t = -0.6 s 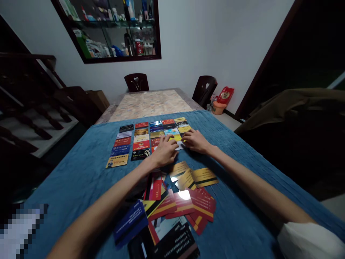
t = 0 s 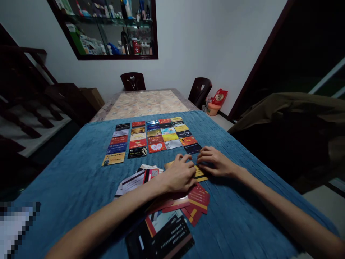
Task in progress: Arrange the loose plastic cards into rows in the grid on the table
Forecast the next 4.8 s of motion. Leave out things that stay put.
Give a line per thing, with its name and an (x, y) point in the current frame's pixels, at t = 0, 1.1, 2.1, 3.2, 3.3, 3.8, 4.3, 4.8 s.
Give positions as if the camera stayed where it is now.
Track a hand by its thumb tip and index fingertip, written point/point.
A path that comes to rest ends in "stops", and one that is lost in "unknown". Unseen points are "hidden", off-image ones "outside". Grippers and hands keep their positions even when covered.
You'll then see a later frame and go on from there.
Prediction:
gold plastic card: (200, 173) (196, 172) (196, 167) (190, 160) (189, 159) (180, 155) (178, 152) (168, 149)
left hand: (197, 182)/(193, 176) (193, 181)/(189, 181) (186, 168)/(188, 168) (179, 162)/(185, 158) (178, 162)/(184, 157) (170, 156)/(178, 152) (168, 154)/(174, 149) (156, 155)/(164, 143)
right hand: (199, 166)/(197, 166) (202, 178)/(196, 174) (206, 162)/(198, 161) (198, 159)/(191, 155) (196, 159)/(189, 155) (187, 159)/(184, 149) (185, 155)/(181, 145) (174, 152)/(170, 144)

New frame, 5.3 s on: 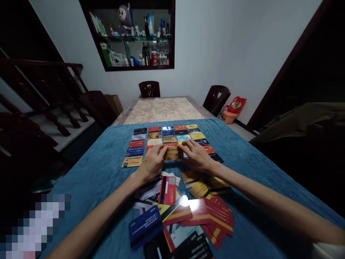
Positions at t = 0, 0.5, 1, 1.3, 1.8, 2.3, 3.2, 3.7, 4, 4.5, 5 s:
gold plastic card: (172, 153) (160, 143) (153, 136) (153, 134) (154, 134) stops
left hand: (162, 160)/(170, 147) (153, 148)/(158, 139) (146, 140)/(150, 135) (146, 137)/(150, 135) (147, 139)/(150, 138) (147, 140)/(150, 140) (149, 141)/(152, 139) (152, 152)/(157, 147) (159, 161)/(163, 159) (161, 174)/(164, 175) (168, 188)/(169, 186)
right hand: (181, 158)/(176, 148) (167, 147)/(164, 139) (161, 138)/(158, 134) (161, 137)/(158, 134) (160, 137)/(158, 136) (161, 138)/(158, 136) (166, 139)/(162, 138) (169, 150)/(168, 150) (171, 165)/(170, 167) (178, 189)/(164, 190) (175, 187)/(169, 184)

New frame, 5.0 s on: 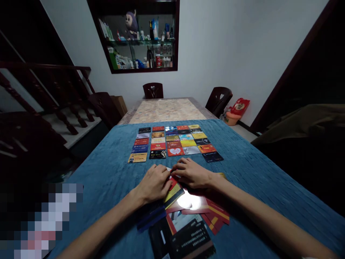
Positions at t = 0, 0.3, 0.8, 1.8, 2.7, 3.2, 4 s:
red plastic card: (172, 182) (173, 179) (173, 178) (171, 169) (173, 166) (173, 163) (174, 166)
left hand: (171, 181)/(171, 180) (171, 186)/(170, 183) (170, 185)/(170, 180) (162, 170)/(167, 175) (161, 169)/(168, 170) (162, 168)/(168, 168) (171, 167)/(174, 166)
right hand: (177, 180)/(171, 177) (177, 181)/(171, 173) (180, 178)/(175, 175) (180, 165)/(172, 164) (180, 163)/(175, 161) (181, 163)/(179, 164) (174, 166)/(173, 165)

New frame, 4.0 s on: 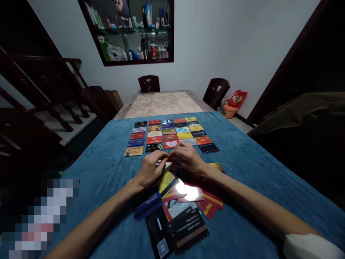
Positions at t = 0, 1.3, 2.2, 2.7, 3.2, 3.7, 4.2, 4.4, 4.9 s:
red plastic card: (170, 158) (168, 152) (171, 152) (178, 135) (177, 121) stops
left hand: (166, 159)/(169, 158) (158, 155)/(162, 147) (163, 159)/(167, 147) (170, 141)/(174, 133) (172, 126)/(173, 122) (174, 121)/(174, 119) (173, 122)/(174, 121) stops
right hand: (169, 158)/(169, 157) (177, 154)/(172, 147) (181, 156)/(176, 148) (187, 139)/(181, 130) (186, 125)/(181, 119) (185, 121)/(183, 118) (185, 121)/(181, 118) stops

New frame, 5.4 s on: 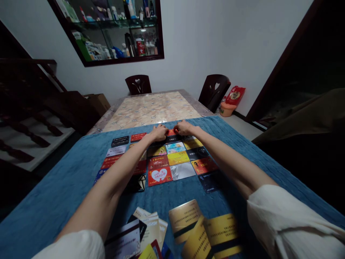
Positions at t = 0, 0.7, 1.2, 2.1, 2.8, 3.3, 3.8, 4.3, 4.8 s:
pale lavender plastic card: (122, 240) (122, 240) (122, 240) (124, 239) (124, 236) (124, 237) (125, 229) (127, 216) (129, 214)
left hand: (164, 136)/(168, 135) (163, 140)/(165, 140) (155, 170)/(159, 165) (111, 253)/(120, 239) outside/(120, 244) outside/(117, 250) (103, 258)/(117, 247) (105, 240)/(118, 230) (107, 237)/(116, 233)
right hand: (178, 133)/(174, 132) (180, 135)/(176, 134) (174, 157)/(172, 158) outside/(129, 236) outside/(133, 239) (132, 254)/(139, 243) (130, 242)/(138, 236) (141, 218)/(138, 219) (146, 216)/(135, 212)

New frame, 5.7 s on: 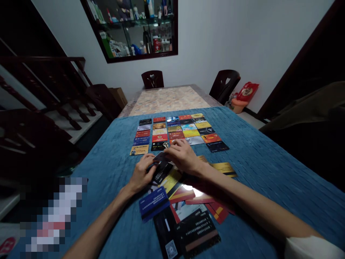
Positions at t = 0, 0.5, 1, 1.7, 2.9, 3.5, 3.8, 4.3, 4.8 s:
pale lavender plastic card: (160, 158) (159, 161) (160, 161) (156, 158) (160, 152) (150, 143) (144, 138) (142, 132) (142, 124)
left hand: (156, 165)/(161, 163) (157, 164)/(161, 162) (155, 163)/(158, 161) (149, 160)/(152, 159) (151, 161)/(154, 146) (143, 150)/(147, 138) (138, 145)/(141, 135) (136, 139)/(139, 132) (137, 129)/(139, 124)
right hand: (165, 155)/(163, 153) (164, 158)/(162, 158) (168, 158)/(162, 156) (168, 156)/(162, 152) (169, 157)/(165, 147) (159, 149)/(156, 138) (151, 144)/(150, 134) (148, 137)/(147, 130) (148, 126)/(147, 121)

